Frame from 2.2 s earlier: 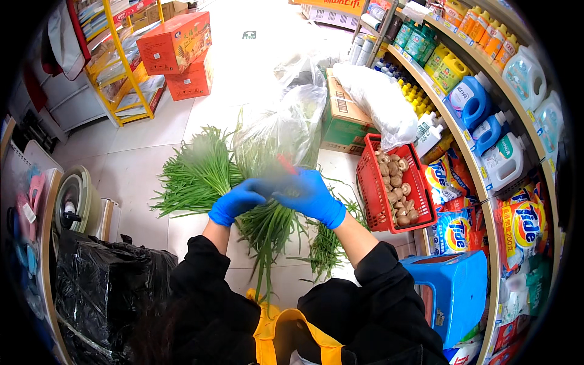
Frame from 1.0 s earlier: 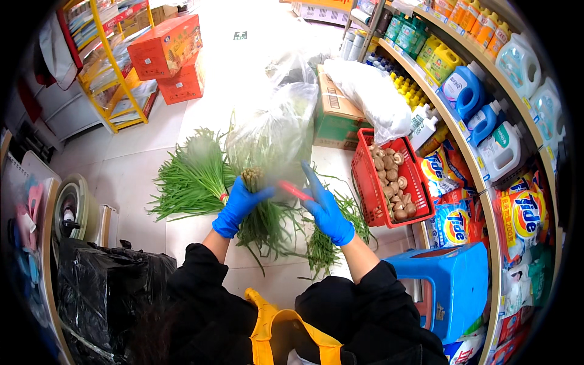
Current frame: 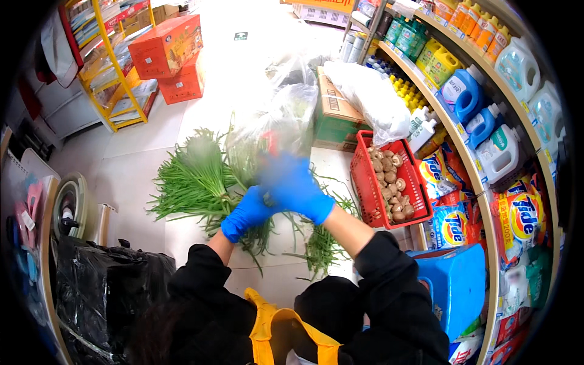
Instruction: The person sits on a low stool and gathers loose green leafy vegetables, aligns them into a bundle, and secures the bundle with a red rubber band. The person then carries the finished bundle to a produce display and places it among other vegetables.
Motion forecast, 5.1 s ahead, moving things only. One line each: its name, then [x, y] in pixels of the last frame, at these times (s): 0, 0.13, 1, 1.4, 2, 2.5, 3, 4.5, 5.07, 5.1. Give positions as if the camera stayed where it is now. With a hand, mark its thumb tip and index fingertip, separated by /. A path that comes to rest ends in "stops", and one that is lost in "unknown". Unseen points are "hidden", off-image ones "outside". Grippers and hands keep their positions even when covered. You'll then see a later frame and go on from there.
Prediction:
bunch of green garlic chives: [254, 228] [250, 231] [256, 221] [259, 221] [263, 221] [266, 234] [264, 214] [253, 223] [227, 210] [227, 210]
roll of red tape: [271, 144] [256, 155] [289, 185] [289, 197] [319, 166] [264, 186] [309, 187] [339, 190] [289, 218] [289, 218]
left hand: [288, 206]/[287, 193] [282, 208]/[281, 200] [260, 193]/[259, 188] [273, 193]/[267, 183] [285, 206]/[285, 195] [288, 225]/[292, 206] [273, 189]/[272, 181] [279, 207]/[280, 194] [274, 202]/[271, 194] [273, 202]/[269, 195]
right hand: [257, 181]/[260, 157] [259, 175]/[259, 155] [302, 188]/[303, 155] [293, 201]/[286, 171] [319, 162]/[318, 153] [260, 193]/[258, 173] [308, 185]/[305, 183] [335, 195]/[338, 194] [285, 189]/[285, 197] [285, 189]/[284, 196]

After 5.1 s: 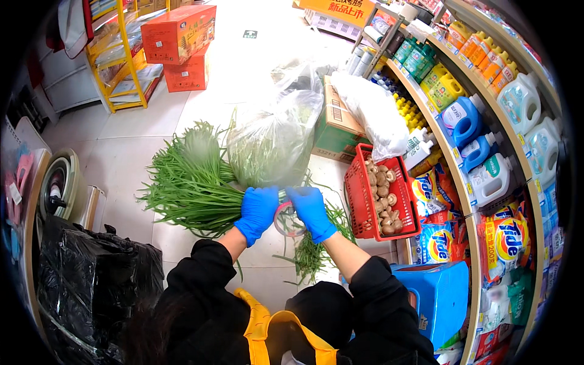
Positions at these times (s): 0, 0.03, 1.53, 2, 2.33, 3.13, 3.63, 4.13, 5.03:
bunch of green garlic chives: [228, 204] [228, 205] [262, 232] [237, 209] [225, 206] [224, 204] [247, 219] [256, 225] [261, 230]
roll of red tape: [290, 219] [290, 219] [325, 241] [312, 223] [281, 216] [271, 222] [272, 203] [293, 206] [316, 186]
left hand: [276, 201]/[273, 194] [274, 201]/[271, 194] [289, 222]/[293, 208] [285, 195]/[277, 186] [278, 193]/[272, 189] [274, 197]/[267, 183] [268, 191]/[260, 177] [275, 204]/[277, 198] [283, 221]/[288, 206]
right hand: [289, 190]/[288, 198] [290, 190]/[287, 197] [312, 220]/[306, 212] [305, 187]/[301, 193] [285, 184]/[281, 191] [279, 210]/[279, 199] [279, 216]/[278, 200] [293, 208]/[290, 207] [305, 200]/[305, 193]

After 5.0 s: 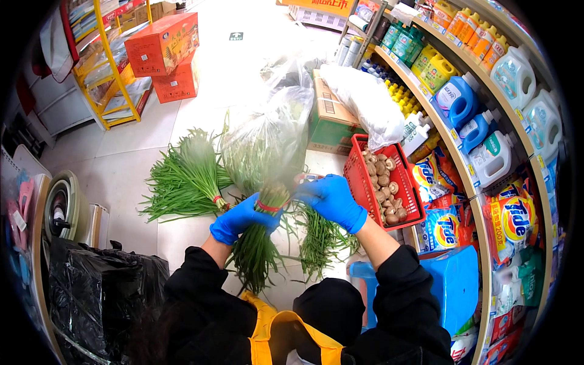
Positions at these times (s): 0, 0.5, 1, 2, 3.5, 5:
bunch of green garlic chives: [258, 233] [246, 227] [239, 215] [231, 205] [221, 209] [225, 209]
roll of red tape: [310, 182] [317, 168] [305, 172] [299, 209] [267, 214] [276, 202]
left hand: [278, 222]/[283, 205] [299, 250]/[302, 234] [300, 209]/[296, 195] [283, 200]/[285, 172] [263, 188]/[257, 169] [268, 191]/[262, 179]
right hand: [300, 198]/[299, 191] [319, 196]/[305, 196] [305, 213]/[284, 207] [300, 182]/[284, 185] [272, 231]/[269, 205] [280, 202]/[279, 197]

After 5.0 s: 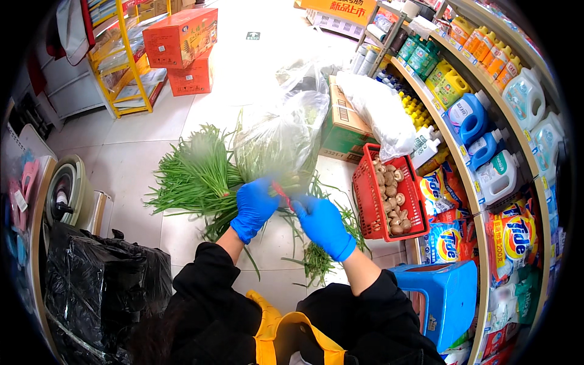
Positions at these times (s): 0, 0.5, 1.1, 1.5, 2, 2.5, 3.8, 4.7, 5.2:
bunch of green garlic chives: [237, 208] [234, 209] [264, 224] [266, 226] [271, 227] [271, 226] [246, 218] [260, 241] [249, 239]
roll of red tape: [290, 205] [303, 216] [304, 203] [305, 201] [297, 202] [302, 201] [306, 223] [318, 209] hidden
left hand: [281, 194]/[276, 181] [278, 193]/[271, 183] [287, 207]/[288, 183] [295, 209]/[293, 184] [275, 201]/[272, 172] [273, 205]/[281, 182] [253, 199]/[253, 190] [278, 233]/[279, 223] [272, 237]/[275, 226]
right hand: [294, 206]/[293, 200] [284, 220]/[282, 206] [299, 204]/[299, 200] [299, 200]/[300, 199] [296, 203]/[295, 193] [294, 198]/[295, 190] [308, 227]/[306, 218] [329, 198]/[323, 199] [365, 181]/[367, 180]

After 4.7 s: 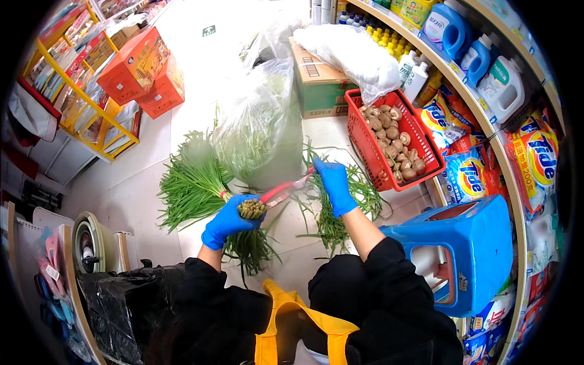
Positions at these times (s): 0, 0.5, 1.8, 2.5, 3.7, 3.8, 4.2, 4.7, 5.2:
bunch of green garlic chives: [248, 233] [238, 233] [256, 219] [239, 222] [245, 201] [258, 205] [259, 210] [253, 208] [259, 211]
roll of red tape: [306, 180] hidden [282, 161] [257, 184] [296, 200] [282, 210] [277, 220] [280, 225] [278, 227]
left hand: [263, 220]/[263, 209] [260, 225]/[260, 212] [269, 204]/[269, 190] [233, 201]/[235, 189] [256, 192]/[252, 183] [263, 202]/[258, 184] [268, 208]/[265, 192] [260, 202]/[254, 194] [267, 213]/[262, 197]
right hand: [314, 164]/[309, 167] [333, 138]/[336, 135] [267, 168]/[261, 150] [283, 155]/[276, 149] [272, 183]/[257, 202] [263, 193]/[247, 208] [260, 199]/[243, 205] [268, 190]/[246, 203] [258, 207]/[245, 221]

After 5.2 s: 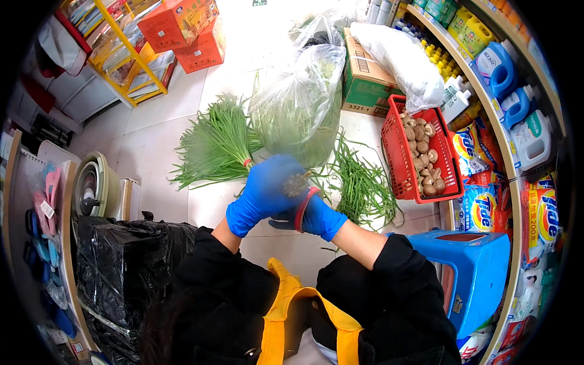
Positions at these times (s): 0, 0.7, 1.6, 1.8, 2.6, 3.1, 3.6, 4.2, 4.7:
bunch of green garlic chives: [292, 187] [294, 193] [272, 183] [276, 181] [224, 157] [217, 150] [206, 128] [219, 125] [217, 147]
roll of red tape: [305, 208] [309, 208] [305, 212] [308, 211] [314, 206] [319, 204] [321, 203] [338, 250] [347, 243]
left hand: [303, 191]/[302, 173] [292, 201]/[296, 173] [262, 169]/[277, 178] [268, 174]/[284, 184] [223, 163]/[228, 168] [214, 153]/[218, 161] [212, 126]/[204, 126] [214, 134]/[207, 136] [315, 215]/[314, 217]
right hand: [290, 183]/[272, 193] [286, 202]/[276, 192] [286, 192]/[272, 195] [287, 190]/[272, 193] [291, 190]/[282, 198] [296, 188]/[287, 196] [296, 189]/[288, 195] [321, 229]/[310, 234] [337, 247]/[337, 248]

